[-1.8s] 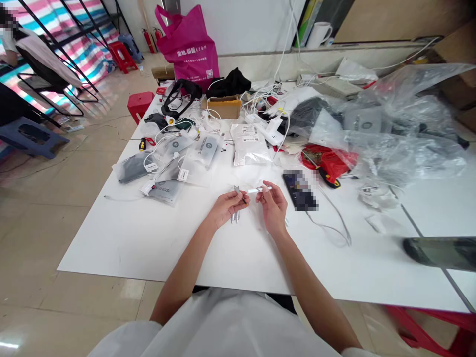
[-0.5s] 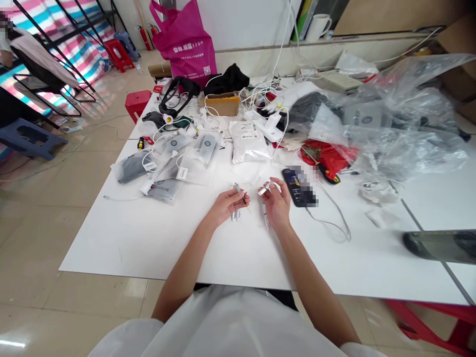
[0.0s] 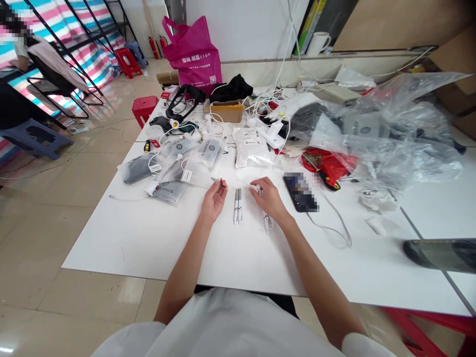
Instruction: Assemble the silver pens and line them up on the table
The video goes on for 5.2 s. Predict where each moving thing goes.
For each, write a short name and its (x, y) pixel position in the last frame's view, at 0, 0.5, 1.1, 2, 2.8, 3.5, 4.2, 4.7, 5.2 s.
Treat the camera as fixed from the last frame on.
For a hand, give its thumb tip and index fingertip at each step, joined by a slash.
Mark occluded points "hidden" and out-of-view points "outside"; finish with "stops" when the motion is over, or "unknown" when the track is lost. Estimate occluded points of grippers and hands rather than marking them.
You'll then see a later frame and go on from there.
silver pen with white barrel: (257, 188) (247, 173) (263, 191) (252, 188) (252, 189) (266, 192) (261, 193) stops
gray pen grip section: (217, 181) (216, 181) (231, 186) (238, 189) stops
left hand: (219, 181)/(221, 181) (220, 181)/(221, 180) (237, 188)/(239, 188) (244, 192)/(246, 194) stops
right hand: (251, 188)/(250, 185) (243, 173)/(243, 176) (264, 182)/(263, 179) (255, 187)/(254, 184) (257, 185)/(255, 184) (257, 188)/(254, 187) (250, 190)/(250, 192) stops

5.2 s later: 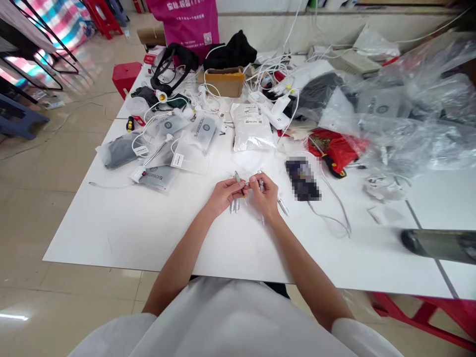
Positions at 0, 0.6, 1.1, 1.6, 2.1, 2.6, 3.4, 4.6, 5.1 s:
silver pen with white barrel: (260, 182) (266, 175) (258, 178) (247, 176) (251, 177) (247, 178) (257, 180) stops
gray pen grip section: (238, 178) (228, 173) (232, 174) (233, 175) (233, 176) (233, 173) (240, 179) stops
left hand: (245, 183)/(247, 185) (234, 175)/(236, 177) (238, 178)/(240, 179) (240, 179)/(242, 181) (241, 181)/(242, 183) (238, 179)/(242, 177) (243, 183)/(248, 187) stops
right hand: (252, 177)/(250, 183) (260, 173)/(255, 169) (252, 177)/(248, 173) (251, 178)/(247, 173) (257, 175)/(254, 166) (250, 179)/(246, 173) (250, 181)/(246, 179) stops

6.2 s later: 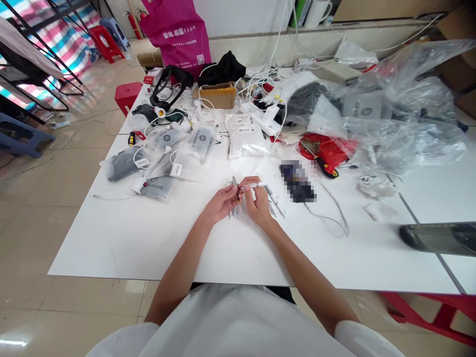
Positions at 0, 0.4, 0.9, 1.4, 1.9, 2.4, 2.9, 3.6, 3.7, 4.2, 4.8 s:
silver pen with white barrel: (251, 186) (242, 184) (238, 187) (237, 191) (234, 186) stops
gray pen grip section: (235, 182) (208, 174) (207, 174) (210, 174) (221, 178) stops
left hand: (237, 187)/(240, 188) (210, 174)/(211, 170) (211, 175)/(211, 171) (217, 176)/(217, 172) (229, 181)/(231, 177) (231, 182)/(232, 180) stops
right hand: (247, 186)/(241, 189) (240, 188)/(240, 191) (236, 189)/(243, 199) (234, 191)/(241, 201) (236, 189)/(238, 193) stops

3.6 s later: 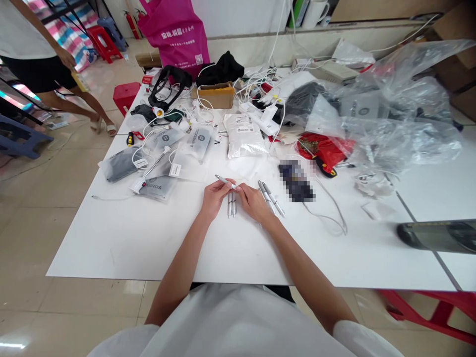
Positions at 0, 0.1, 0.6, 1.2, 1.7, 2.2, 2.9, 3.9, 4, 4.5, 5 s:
silver pen with white barrel: (231, 184) (231, 185) (232, 184) (233, 185) (231, 184) (230, 188) (225, 186) (224, 184) (223, 184) (250, 182) (274, 183)
gray pen grip section: (221, 178) (221, 179) (222, 178) (222, 177) (224, 176) (224, 176) (227, 178) (224, 173) (222, 170) (236, 188) (264, 193)
left hand: (231, 183)/(233, 182) (231, 183)/(233, 182) (231, 183)/(232, 179) (230, 183)/(232, 181) (230, 183)/(233, 182) (226, 182)/(232, 180) (224, 184)/(227, 191) (223, 181)/(229, 181) (222, 180)/(227, 178) (240, 191)/(240, 187) (234, 185)/(237, 186)
right hand: (237, 190)/(237, 194) (236, 190)/(237, 192) (236, 190)/(237, 189) (235, 190)/(236, 191) (234, 192)/(235, 196) (227, 202)/(229, 189) (227, 207)/(217, 203) (226, 209)/(218, 202) (225, 209)/(219, 199) (269, 169)/(259, 174) (291, 168)/(287, 177)

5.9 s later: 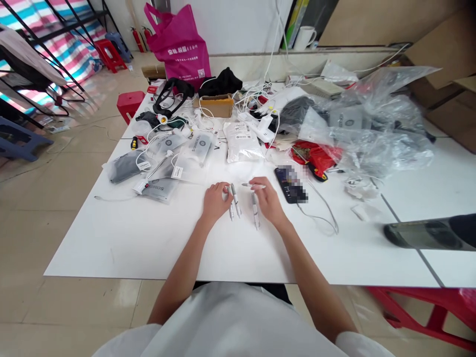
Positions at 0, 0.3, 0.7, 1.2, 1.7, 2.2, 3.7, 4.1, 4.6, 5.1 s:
silver pen with white barrel: (254, 185) (241, 193) (236, 193) (231, 201) (286, 189) (281, 194) (270, 191) stops
silver pen: (230, 205) (227, 206) (219, 205) (224, 199) (229, 194) (222, 188) (230, 193) (224, 191) hidden hidden
silver pen: (236, 200) (236, 200) (236, 200) (236, 200) (236, 200) (236, 200) (236, 200) (241, 194) (236, 191) (236, 212)
silver pen: (255, 210) (255, 210) (255, 210) (255, 210) (255, 210) (255, 210) (255, 210) (255, 210) (260, 199) (237, 185)
left hand: (229, 195)/(230, 187) (230, 196)/(230, 189) (228, 194)/(228, 190) (229, 185)/(232, 182) (227, 210)/(229, 201) (206, 182)/(204, 180) (238, 218)/(235, 218) (246, 212)/(250, 199) (249, 208)/(249, 203) (233, 200)/(241, 193)
right hand: (257, 185)/(250, 184) (243, 212)/(234, 203) (240, 212)/(224, 207) (236, 202)/(227, 203) (303, 172)/(297, 190) (297, 178)/(292, 194) (271, 210)/(267, 196) (251, 223)/(250, 208) (261, 214)/(255, 207) (237, 197)/(239, 187)

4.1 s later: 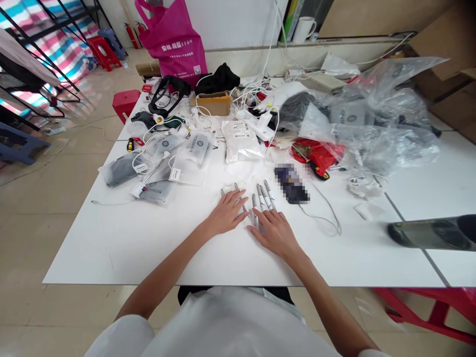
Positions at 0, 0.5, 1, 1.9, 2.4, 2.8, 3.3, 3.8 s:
silver pen: (223, 193) hidden hidden hidden (224, 214) stops
silver pen: (240, 196) (235, 191) (235, 213) (231, 214) stops
silver pen: (255, 210) (259, 199) (236, 186) (237, 191) (234, 194) stops
left hand: (246, 214)/(250, 201) (249, 210)/(249, 205) (233, 202)/(241, 195) (232, 202)/(237, 189) (228, 192)/(233, 182) (227, 191)/(224, 191) (228, 195)/(228, 183) (229, 194)/(231, 188)
right hand: (251, 225)/(250, 210) (261, 216)/(255, 210) (237, 200)/(238, 188) (238, 199)/(237, 198) (236, 200)/(235, 204) (233, 204)/(233, 211) (234, 202)/(235, 209) (236, 200)/(232, 206)

